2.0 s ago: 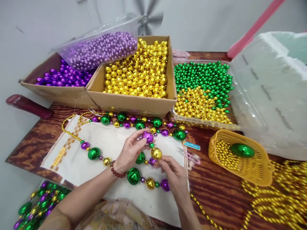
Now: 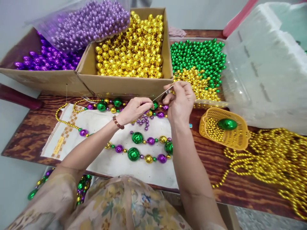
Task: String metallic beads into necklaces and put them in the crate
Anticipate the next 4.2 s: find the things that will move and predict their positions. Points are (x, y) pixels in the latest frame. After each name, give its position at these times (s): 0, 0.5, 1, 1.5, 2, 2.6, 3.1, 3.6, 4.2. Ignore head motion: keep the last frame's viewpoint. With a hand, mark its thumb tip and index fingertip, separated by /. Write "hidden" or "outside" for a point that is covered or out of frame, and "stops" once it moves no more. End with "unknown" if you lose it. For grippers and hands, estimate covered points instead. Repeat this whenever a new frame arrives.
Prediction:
long beading needle: (164, 93) (178, 76) (194, 70) (187, 55) (161, 93) (150, 115) (145, 125) (144, 119) (131, 114)
medium purple bead: hidden hidden (131, 122) (124, 124) (119, 126) stops
left hand: (152, 103)/(152, 111) (143, 110)/(141, 117) (137, 121)/(140, 122) (125, 120)/(127, 119) (117, 122)/(119, 123) (117, 112)/(118, 109) (189, 85)/(187, 88) (192, 73)/(192, 78) (107, 106)/(108, 102)
right hand: (171, 82)/(165, 87) (159, 88)/(158, 91) (188, 78)/(186, 89) (170, 83)/(169, 82) (154, 100)/(151, 102) (151, 125)/(148, 123) (147, 129)/(142, 129) (147, 129)/(142, 126) (140, 129)/(138, 127)

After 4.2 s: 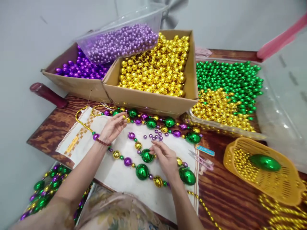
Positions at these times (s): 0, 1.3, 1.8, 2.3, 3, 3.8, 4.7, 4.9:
long beading needle: (146, 128) (142, 132) hidden hidden (147, 126) (144, 131) (140, 131) (140, 131)
large green oval bead: (265, 163) (265, 163) (279, 163) (282, 165) (130, 111) (135, 115) (133, 119) (131, 116)
small gold bead: (124, 117) (146, 138) hidden hidden (153, 140) (149, 140) (144, 138) (143, 138)
left hand: (124, 116)/(125, 113) (135, 121)/(135, 117) (287, 177)/(293, 175) (302, 183)/outside (125, 104)/(131, 107) (130, 113)/(133, 105) (129, 117)/(132, 108) (128, 112)/(130, 105)

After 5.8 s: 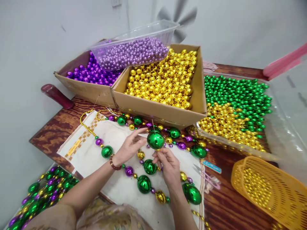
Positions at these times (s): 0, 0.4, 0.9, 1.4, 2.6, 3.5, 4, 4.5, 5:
long beading needle: (154, 133) (156, 138) (139, 142) (130, 150) (132, 139) (133, 123) (150, 120) (167, 122) (205, 105)
large green oval bead: (155, 140) (158, 146) (147, 150) (137, 155) (136, 145) (133, 128) (140, 132) (135, 140) (134, 139)
small gold bead: (151, 149) (152, 153) (154, 157) (145, 161) (143, 154) (140, 137) hidden hidden hidden
small lilac bead: hidden hidden hidden hidden (121, 126) (129, 121) hidden hidden hidden
left hand: (146, 138)/(147, 127) (145, 87)/(149, 87) (217, 115)/(218, 121) (168, 153)/(167, 157) (120, 123)/(122, 123) (129, 115)/(133, 116) (151, 122)/(152, 129) (147, 133)/(145, 139) (146, 134)/(147, 136)
right hand: (157, 151)/(156, 154) (161, 156)/(158, 159) (158, 161)/(155, 164) (150, 165)/(146, 167) (146, 157)/(144, 162) (140, 140)/(140, 142) (151, 117)/(149, 117) (157, 124)/(157, 125) (177, 124)/(178, 126)

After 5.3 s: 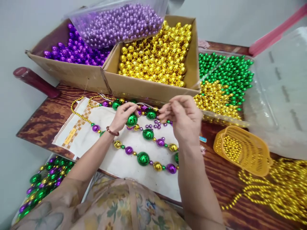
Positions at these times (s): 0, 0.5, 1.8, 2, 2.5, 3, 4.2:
long beading needle: (204, 78) (213, 66) (143, 109) (142, 111) (141, 110) (133, 109) (125, 118)
large green oval bead: (131, 119) (129, 116) (116, 122) stops
medium gold bead: hidden hidden hidden hidden (142, 60) (115, 88) (114, 96)
left hand: (137, 107)/(138, 110) (133, 103)/(132, 105) (113, 94)/(113, 89) (137, 72)/(140, 73) (143, 68)/(145, 64) (111, 85)/(115, 82) (110, 95)/(113, 92)
right hand: (173, 100)/(171, 102) (176, 89)/(170, 92) (140, 123)/(138, 125) (139, 125)/(137, 126) (139, 125)/(136, 125) (136, 125)/(133, 125) (130, 129)/(127, 130)

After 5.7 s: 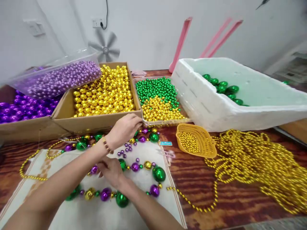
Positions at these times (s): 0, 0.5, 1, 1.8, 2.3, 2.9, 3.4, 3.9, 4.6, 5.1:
purple, green and gold bead necklace: (122, 198) (122, 198) (122, 198) (122, 198) (122, 198) (122, 198) (122, 198) (122, 198) (115, 197) (115, 196)
long beading needle: hidden hidden hidden hidden hidden (84, 144) (76, 158) (63, 154) (74, 132) (76, 128)
medium gold bead: hidden hidden hidden hidden hidden (103, 150) (99, 159) (88, 157) hidden hidden
small green bead: hidden hidden hidden hidden hidden (67, 146) (63, 147) (72, 157) hidden hidden
left hand: (138, 123)/(140, 120) (155, 96)/(154, 95) (151, 100)/(149, 99) (150, 109)/(150, 110) (154, 102)/(154, 103) (60, 146)/(61, 143) (55, 149)/(55, 144) (59, 157)/(64, 152) (70, 144)/(74, 148) (69, 147)/(73, 150)
right hand: (99, 164)/(93, 166) (98, 167)/(95, 171) (98, 168)/(96, 170) (96, 169)/(92, 170) (101, 167)/(95, 169) (99, 162)/(98, 163) (90, 169)/(90, 173) (83, 168)/(81, 162) (71, 132)/(73, 135) (70, 129)/(77, 132)

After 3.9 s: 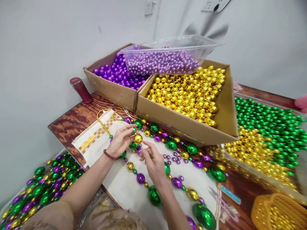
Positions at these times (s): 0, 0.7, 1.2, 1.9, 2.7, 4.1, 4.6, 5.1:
purple, green and gold bead necklace: (154, 195) (155, 196) (155, 196) (154, 194) (138, 166) (139, 161) (133, 163) (133, 165)
long beading needle: (133, 126) (154, 116) (162, 116) (168, 120) (205, 187) hidden hidden hidden
medium gold bead: (138, 139) hidden hidden hidden (121, 131) stops
small green bead: (136, 132) hidden hidden hidden (116, 128) stops
left hand: (134, 128)/(137, 126) (146, 124)/(145, 128) (142, 126)/(141, 128) (136, 125)/(135, 127) (120, 119)/(120, 119) (103, 109)/(103, 111) (100, 125)/(101, 129) (97, 131)/(99, 134)
right hand: (143, 149)/(141, 143) (153, 115)/(150, 118) (160, 114)/(158, 118) (159, 126)/(156, 129) (216, 198)/(212, 198) (128, 124)/(127, 128) (99, 108)/(101, 111) (110, 98)/(110, 100)

